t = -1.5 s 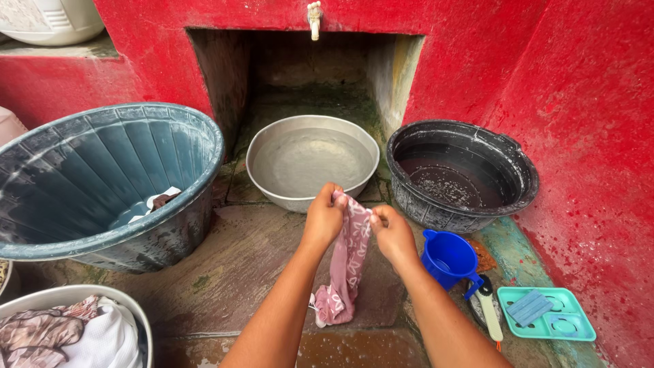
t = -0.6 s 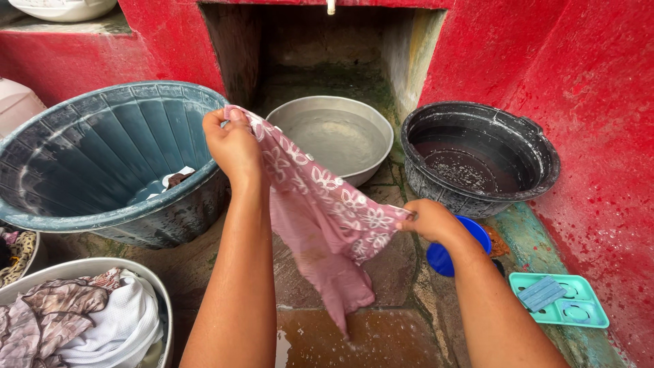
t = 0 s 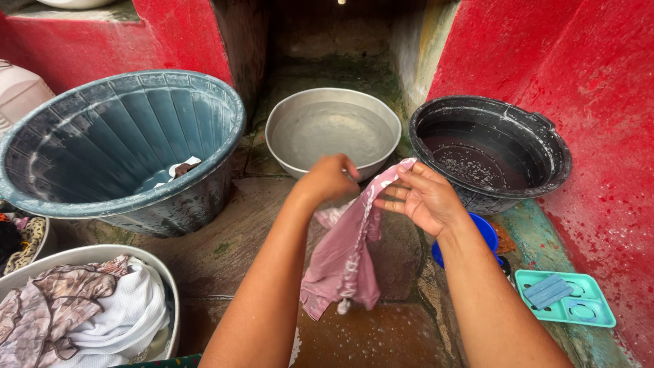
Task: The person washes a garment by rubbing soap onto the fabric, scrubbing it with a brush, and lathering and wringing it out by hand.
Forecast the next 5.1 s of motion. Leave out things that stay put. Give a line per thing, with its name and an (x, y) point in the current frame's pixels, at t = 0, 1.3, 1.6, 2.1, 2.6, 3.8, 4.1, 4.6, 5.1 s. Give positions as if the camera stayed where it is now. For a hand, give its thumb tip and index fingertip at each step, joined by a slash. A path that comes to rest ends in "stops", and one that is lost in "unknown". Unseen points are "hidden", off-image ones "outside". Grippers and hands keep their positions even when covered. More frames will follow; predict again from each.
pink floral garment: (345, 250) (340, 218) (347, 203) (348, 240) (341, 284) (352, 268) (352, 268) (350, 274) (340, 267)
blue soap bar: (547, 291) (547, 291) (547, 291) (547, 291) (547, 291) (547, 291) (549, 279) (556, 275) (345, 250)
left hand: (355, 190)/(351, 176) (286, 202)/(286, 202) (295, 176)/(298, 173) (296, 259)/(297, 258) (319, 291)/(313, 284) (468, 304)/(479, 299) (445, 296)/(455, 294) (400, 288)/(401, 273) (361, 297)/(320, 267)
right hand: (401, 169)/(394, 167) (412, 200)/(407, 201) (420, 174)/(408, 171) (409, 274)/(405, 275) (405, 333)/(416, 347) (516, 282)/(569, 299) (534, 271)/(582, 288) (541, 254)/(597, 271) (343, 258)/(359, 233)

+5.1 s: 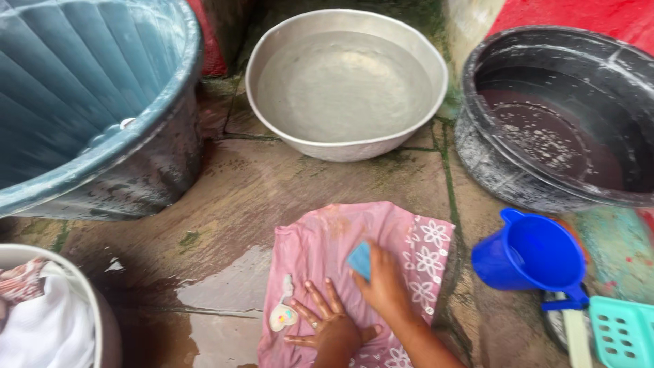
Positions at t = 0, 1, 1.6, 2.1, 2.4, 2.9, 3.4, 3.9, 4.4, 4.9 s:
blue soap bar: (361, 260) (335, 265) (339, 242) (370, 291) (411, 230) (387, 297) (433, 244) (359, 273) (383, 230) (359, 231)
left hand: (380, 330)/(324, 280) (375, 336)/(325, 284) (381, 332)/(331, 276) (371, 335)/(321, 278) (373, 336)/(320, 281) (372, 337)/(319, 279) (371, 349)/(319, 281) stops
right hand: (358, 270)/(383, 235) (338, 288)/(324, 273) (349, 264)/(351, 258) (373, 305)/(359, 284) (409, 248)/(409, 226) (397, 306)/(378, 290) (423, 264)/(418, 247) (368, 270)/(368, 261) (371, 248)/(377, 242) (355, 250)/(354, 235)

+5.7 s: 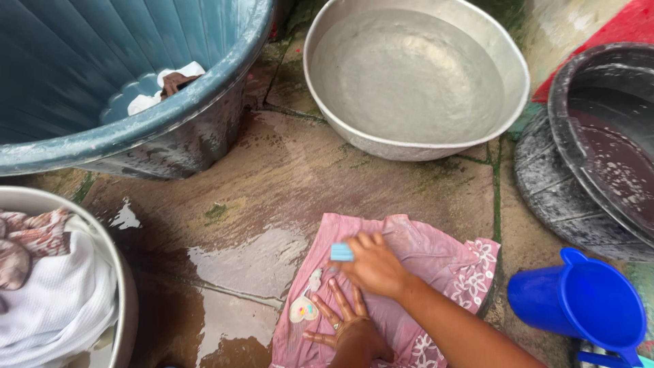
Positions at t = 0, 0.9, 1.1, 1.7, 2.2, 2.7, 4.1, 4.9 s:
pink floral garment: (386, 291) (385, 289) (384, 286) (383, 288) (383, 290) (384, 288) (388, 293) (378, 302)
blue soap bar: (343, 252) (379, 214) (366, 238) (426, 227) (391, 254) (404, 229) (414, 289) (455, 297)
right hand: (349, 262)/(341, 254) (373, 228)/(371, 226) (365, 259)/(353, 249) (417, 244)/(412, 228) (388, 276)/(376, 260) (395, 246)/(397, 244) (403, 302)/(390, 284) (433, 313)/(427, 286)

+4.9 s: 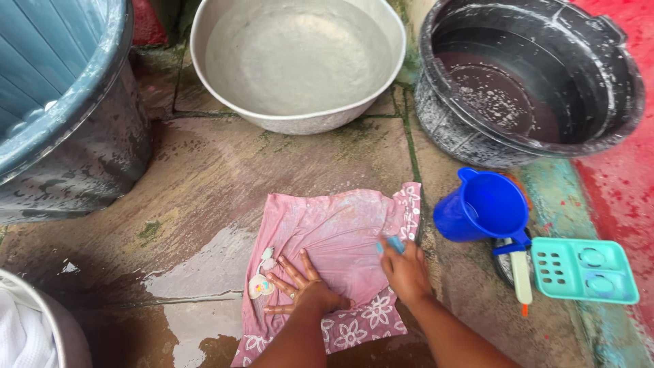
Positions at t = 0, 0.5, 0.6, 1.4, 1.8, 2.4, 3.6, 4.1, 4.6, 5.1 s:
blue soap bar: (392, 245) (442, 294) (472, 305) (581, 272) (571, 281) stops
pale green scrub brush with orange button: (520, 272) (520, 272) (520, 272) (520, 272) (536, 253) (426, 307) (352, 310) (351, 306) (385, 276) (395, 275)
blue plastic mug: (482, 209) (482, 209) (482, 209) (482, 209) (482, 209) (489, 226) stops
left hand: (356, 306)/(299, 249) (347, 303)/(304, 256) (335, 287)/(311, 255) (395, 313)/(396, 290) (372, 295)/(373, 284) (360, 315)/(341, 269) (334, 304)/(319, 275) (347, 312)/(321, 272) (347, 331)/(352, 326) (347, 344)/(353, 337)
right hand: (383, 266)/(372, 245) (445, 293)/(433, 277) (470, 297)/(455, 281) (563, 282)/(596, 286) (517, 269)/(542, 253) (418, 312)/(433, 316) (356, 309)/(348, 290) (355, 313)/(367, 299) (395, 279)/(412, 277) (395, 296)/(406, 281)

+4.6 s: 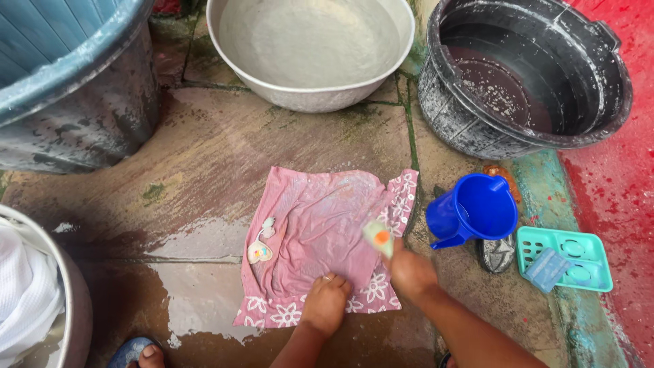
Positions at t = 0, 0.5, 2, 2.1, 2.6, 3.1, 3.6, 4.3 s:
pink floral garment: (325, 247) (327, 244) (334, 238) (327, 243) stops
pale green scrub brush with orange button: (382, 241) (396, 238) (380, 234) (399, 203) (395, 237) (388, 250) (409, 205) (395, 243)
left hand: (340, 295)/(345, 291) (340, 305)/(346, 300) (338, 286)/(368, 264) (338, 288)/(368, 263) (340, 288)/(363, 256) (336, 285)/(368, 269) stops
right hand: (388, 251)/(404, 251) (388, 265)/(399, 254) (374, 258)/(382, 246) (386, 230)/(395, 224) (390, 259)/(401, 249) (384, 270)/(395, 261) (397, 228)/(410, 225) (387, 273)/(399, 268)

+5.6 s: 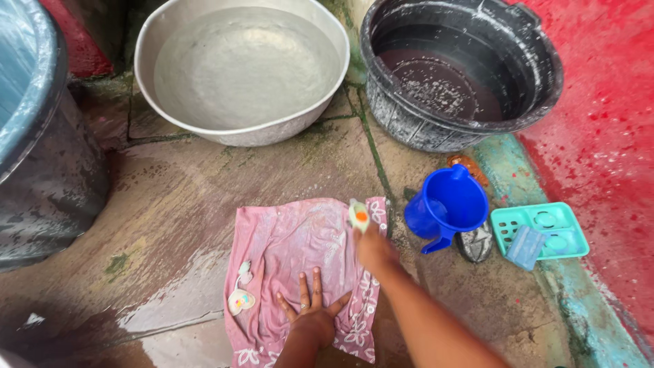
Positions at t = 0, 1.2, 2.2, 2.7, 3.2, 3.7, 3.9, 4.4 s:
pale green scrub brush with orange button: (361, 219) (373, 266) (319, 295) (339, 223) (310, 270) (323, 237) (330, 219) (300, 240)
left hand: (327, 325)/(350, 295) (327, 318)/(353, 289) (311, 305)/(298, 292) (315, 316)/(268, 265) (306, 314)/(268, 265) stops
right hand: (356, 229)/(370, 226) (365, 281)/(383, 280) (332, 317)/(321, 294) (342, 238)/(346, 218) (326, 284)/(317, 273) (334, 249)/(329, 236) (337, 235)/(333, 213) (316, 253)/(306, 234)

